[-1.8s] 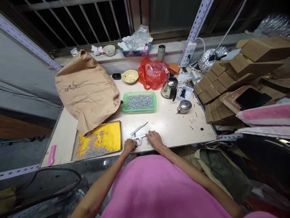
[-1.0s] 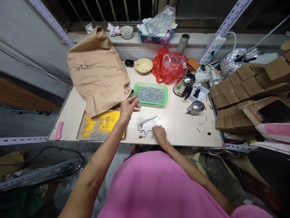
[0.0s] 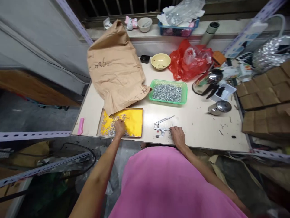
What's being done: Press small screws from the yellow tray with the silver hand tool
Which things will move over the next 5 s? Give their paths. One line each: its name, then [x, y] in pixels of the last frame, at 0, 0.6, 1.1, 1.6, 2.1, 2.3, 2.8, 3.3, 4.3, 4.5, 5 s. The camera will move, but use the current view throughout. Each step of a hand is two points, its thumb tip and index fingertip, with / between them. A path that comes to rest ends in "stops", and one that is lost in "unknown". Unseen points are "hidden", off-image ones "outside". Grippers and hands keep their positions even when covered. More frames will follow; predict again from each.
silver hand press pliers: [161, 127] [165, 127] [167, 126] [166, 125] [166, 126] [165, 126] [166, 127] [167, 130] [168, 131] [168, 132] [171, 131]
left hand: [123, 122]/[124, 122] [162, 130]/[159, 132] [162, 132]/[159, 133] [161, 133]/[158, 133] [159, 134]/[158, 134] [159, 134]/[158, 134] [163, 136]/[159, 136] [162, 139]/[160, 139] [163, 139]/[162, 139] [163, 139]/[162, 139] [167, 135]/[166, 134]
right hand: [173, 131]/[171, 130] [175, 130]/[171, 128] [174, 129]/[171, 128] [175, 129]/[171, 128] [175, 130]/[171, 129] [175, 130]/[171, 129] [175, 130]/[172, 129] [170, 119]/[167, 119] [174, 136]/[171, 121] [174, 134]/[172, 122] [174, 134]/[174, 126]

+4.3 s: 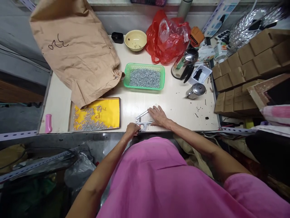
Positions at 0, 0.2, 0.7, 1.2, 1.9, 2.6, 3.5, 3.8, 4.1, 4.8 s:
silver hand press pliers: [143, 121] [143, 122] [145, 121] [148, 120] [145, 115] [140, 119] [137, 124] [138, 121] [141, 120] [143, 118]
left hand: [141, 129]/[140, 129] [141, 129]/[140, 129] [143, 125]/[143, 124] [150, 123]/[150, 118] [150, 122]/[153, 115] [142, 137]/[145, 133] [94, 125]/[96, 126] [99, 124]/[100, 124] [131, 125]/[130, 126] [139, 125]/[137, 127]
right hand: [151, 124]/[148, 110] [151, 123]/[149, 111] [151, 123]/[151, 115] [152, 122]/[152, 119] [153, 113]/[152, 112] [139, 125]/[139, 125] [143, 99]/[141, 91] [146, 120]/[145, 116] [151, 124]/[149, 122] [153, 123]/[151, 122]

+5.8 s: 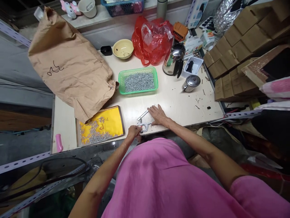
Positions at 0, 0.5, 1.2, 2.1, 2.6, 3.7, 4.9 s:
left hand: [143, 128]/[142, 131] [142, 129]/[141, 132] [151, 125]/[151, 116] [149, 125]/[151, 118] [155, 139]/[157, 128] [135, 130]/[137, 131] [109, 136]/[110, 136]
right hand: [152, 124]/[147, 109] [152, 124]/[151, 116] [153, 123]/[151, 116] [153, 123]/[152, 117] [152, 112]/[150, 112] [152, 126]/[151, 126] [151, 124]/[150, 124]

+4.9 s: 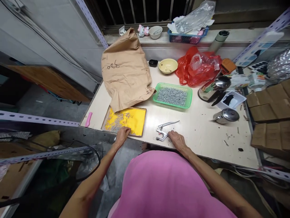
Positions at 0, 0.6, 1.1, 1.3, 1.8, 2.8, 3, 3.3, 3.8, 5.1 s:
left hand: [130, 130]/[131, 130] [134, 134]/[134, 135] [134, 135]/[135, 135] [134, 135]/[135, 135] [134, 135]/[136, 136] [138, 136]/[140, 138] [139, 137]/[139, 138] [139, 136]/[139, 137] [138, 136]/[139, 138] [155, 133]/[154, 133]

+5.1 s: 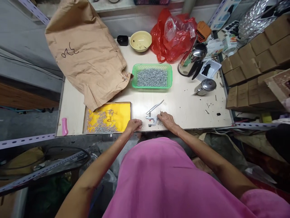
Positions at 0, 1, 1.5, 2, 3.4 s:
left hand: [142, 122]/[141, 123] [152, 121]/[150, 123] [151, 122]/[150, 123] [152, 122]/[150, 123] [160, 118]/[160, 108]
right hand: [162, 118]/[159, 118] [161, 118]/[159, 118] [160, 119]/[158, 112] [160, 119]/[156, 104] [163, 119]/[162, 108]

